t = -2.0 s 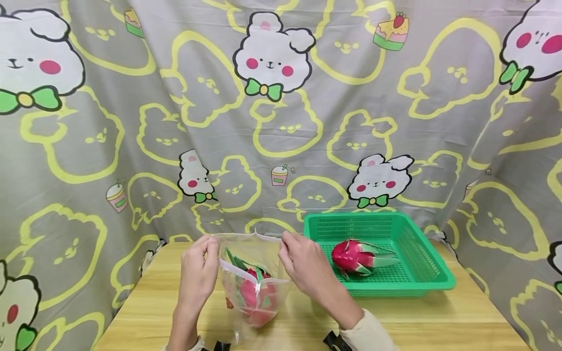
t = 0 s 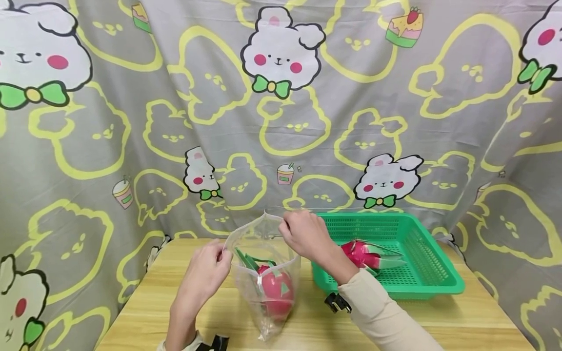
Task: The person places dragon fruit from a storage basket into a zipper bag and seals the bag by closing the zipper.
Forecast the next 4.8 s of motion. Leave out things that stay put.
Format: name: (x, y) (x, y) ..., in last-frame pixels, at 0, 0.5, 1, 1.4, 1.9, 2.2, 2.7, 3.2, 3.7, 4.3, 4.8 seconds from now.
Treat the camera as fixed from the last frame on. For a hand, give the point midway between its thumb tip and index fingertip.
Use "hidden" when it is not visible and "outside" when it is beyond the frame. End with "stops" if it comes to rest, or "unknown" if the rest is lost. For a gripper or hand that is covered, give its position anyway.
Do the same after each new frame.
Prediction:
dragon fruit with pale green leaves: (363, 256) (363, 256) (363, 256) (363, 256) (363, 256) (363, 256) (363, 256) (356, 255) (356, 255) (364, 245) (369, 228)
left hand: (221, 261) (221, 255) (223, 251) (227, 245) (225, 248) (226, 248) stops
right hand: (290, 228) (291, 232) (297, 230) (299, 232) (326, 226) (338, 226) (344, 241) (356, 263) (360, 263) (361, 252) (370, 231)

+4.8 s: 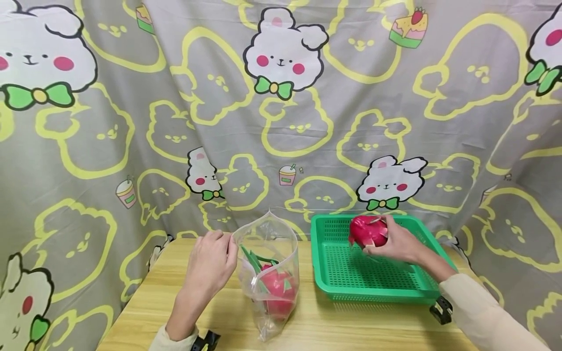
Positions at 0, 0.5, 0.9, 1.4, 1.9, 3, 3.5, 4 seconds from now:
dragon fruit with pale green leaves: (369, 233) (376, 228) (380, 226) (393, 226) (403, 229) (412, 234) (416, 236) (418, 238)
right hand: (372, 234) (382, 224) (387, 218) (394, 217) (403, 219) (413, 232) (419, 232) (432, 233)

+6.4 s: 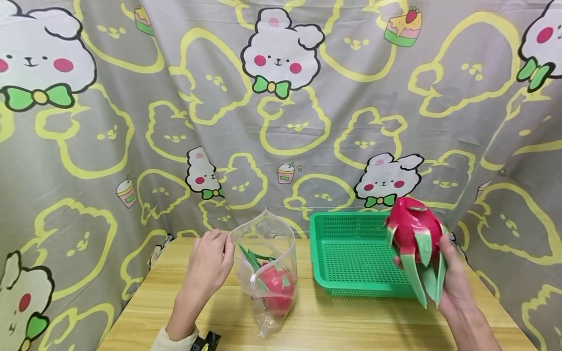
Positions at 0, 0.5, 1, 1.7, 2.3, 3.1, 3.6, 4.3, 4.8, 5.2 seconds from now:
dragon fruit with pale green leaves: (414, 236) (411, 234) (399, 234) (350, 223) (305, 218) (276, 225) (265, 238) (262, 247) (260, 253) (261, 254)
right hand: (435, 227) (433, 228) (421, 230) (368, 209) (319, 204) (281, 207) (262, 220) (252, 242) (252, 251) (255, 248)

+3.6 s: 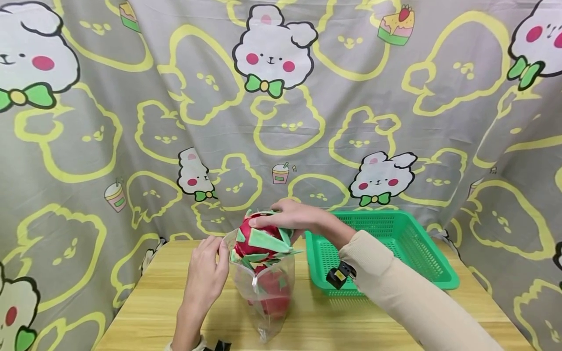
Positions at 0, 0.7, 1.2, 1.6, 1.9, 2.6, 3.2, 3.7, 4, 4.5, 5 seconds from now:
dragon fruit with pale green leaves: (261, 241) (258, 250) (256, 256) (257, 257) (256, 257) (250, 259) (256, 262) stops
right hand: (257, 222) (247, 245) (247, 254) (250, 251) (251, 252) (242, 255) (248, 255) (254, 249) (249, 270) (248, 274) (259, 273)

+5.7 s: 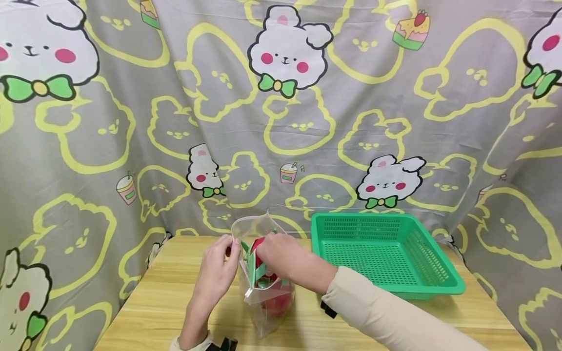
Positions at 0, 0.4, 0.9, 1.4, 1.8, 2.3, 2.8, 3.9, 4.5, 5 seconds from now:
clear plastic zipper bag: (266, 281) (266, 276) (264, 272) (271, 273) (277, 272) (266, 265) (265, 263) (269, 268) stops
dragon fruit with pale green leaves: (263, 261) (268, 262) (270, 259) (274, 261) (280, 258) (269, 251) (271, 253) (272, 261) stops
dragon fruit with dark green leaves: (277, 299) (277, 299) (277, 299) (277, 300) (279, 298) (271, 292) (269, 290) (266, 292) (265, 289) (263, 295)
left hand: (236, 251) (235, 249) (236, 247) (249, 258) (255, 279) (233, 256) (227, 244) (230, 249) (227, 243) (228, 242)
right hand: (267, 269) (268, 252) (280, 224) (291, 221) (302, 220) (301, 222) (293, 230) (284, 256) stops

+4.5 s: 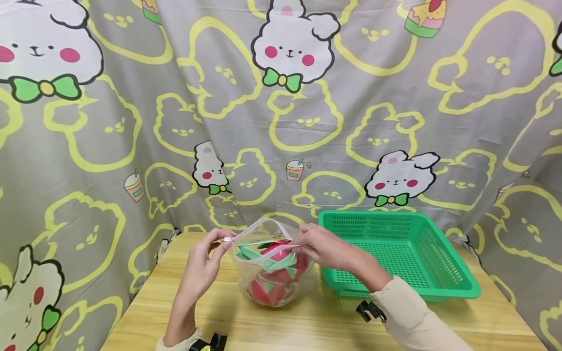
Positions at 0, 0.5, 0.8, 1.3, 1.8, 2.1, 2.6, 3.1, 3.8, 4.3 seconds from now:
clear plastic zipper bag: (275, 265) (274, 269) (273, 270) (275, 269) (276, 270) (275, 272) stops
left hand: (231, 242) (232, 241) (231, 240) (232, 236) (242, 243) (238, 242) stops
right hand: (290, 253) (287, 254) (292, 246) (309, 239) (311, 241) (316, 242) (320, 247) (307, 251) (307, 253) (298, 252)

